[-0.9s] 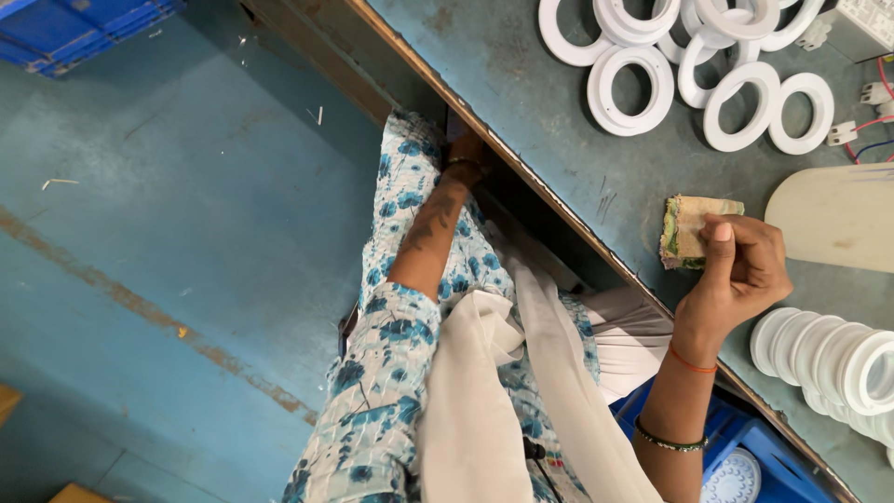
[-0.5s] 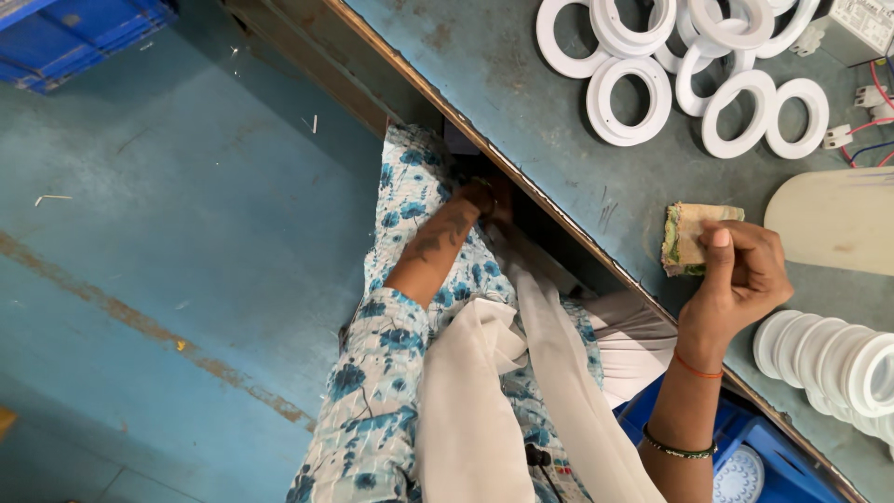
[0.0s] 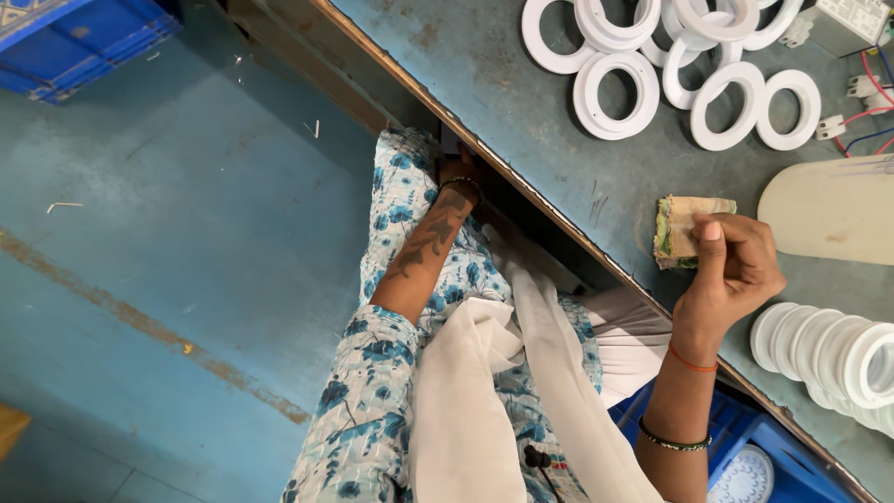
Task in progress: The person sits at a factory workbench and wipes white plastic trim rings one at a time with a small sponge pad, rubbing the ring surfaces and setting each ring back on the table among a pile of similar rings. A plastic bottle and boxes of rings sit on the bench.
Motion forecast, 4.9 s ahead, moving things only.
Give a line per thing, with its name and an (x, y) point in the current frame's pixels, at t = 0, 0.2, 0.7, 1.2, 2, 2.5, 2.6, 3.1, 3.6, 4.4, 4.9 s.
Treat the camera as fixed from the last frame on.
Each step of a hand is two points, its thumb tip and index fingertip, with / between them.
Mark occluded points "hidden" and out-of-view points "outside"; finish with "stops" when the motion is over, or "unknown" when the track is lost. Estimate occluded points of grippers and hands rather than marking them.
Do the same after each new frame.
small sponge pad: (691, 231) (691, 231) (687, 231) (668, 228) (658, 233) (685, 229) (694, 230) (666, 245) (669, 212) (640, 206) (649, 203)
white plastic trim ring: (559, 31) (559, 31) (559, 31) (559, 31) (530, 29) (515, 11) (549, 66) (637, 227) (625, 225) (636, 221) (633, 222)
left hand: (479, 176)/(455, 128) (485, 171)/(461, 135) (503, 221)/(495, 206) (558, 173)/(576, 133) (530, 76)/outside (545, 61)/outside (571, 118)/(518, 10) (611, 273)/(666, 161) (608, 268)/(656, 136) (602, 257)/(659, 117) (607, 254)/(647, 109)
right hand: (709, 220)/(698, 228) (708, 222)/(697, 226) (714, 222)/(706, 225) (689, 221)/(731, 195) (679, 227)/(696, 214) (709, 225)/(724, 215) (711, 224)/(737, 208) (660, 276)/(678, 243) (636, 257)/(646, 207) (617, 252)/(618, 209) (624, 245)/(625, 202)

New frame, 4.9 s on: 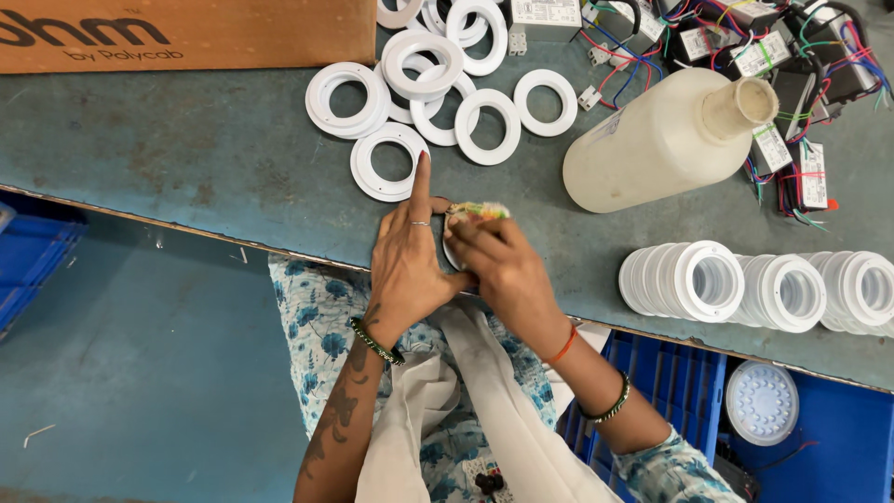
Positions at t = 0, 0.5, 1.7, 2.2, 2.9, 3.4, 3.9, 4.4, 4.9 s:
small sponge pad: (476, 219) (523, 261) (537, 238) stops
white plastic trim ring: (472, 240) (478, 236) (516, 101) (533, 98) (534, 100) (526, 89) stops
white plastic trim ring: (476, 35) (476, 35) (476, 35) (476, 35) (476, 35) (476, 35) (474, 40) (496, 16) (525, 73)
left hand: (472, 274)/(417, 155) (480, 276)/(426, 158) (500, 87)/(499, 99) (535, 73)/(523, 64) (515, 138)/(525, 121) (507, 82)/(513, 43) (449, 50)/(470, 8) (479, 7)/outside (504, 58)/(497, 42)
right hand: (478, 262)/(453, 228) (557, 283)/(515, 252) (550, 247)/(545, 225) stops

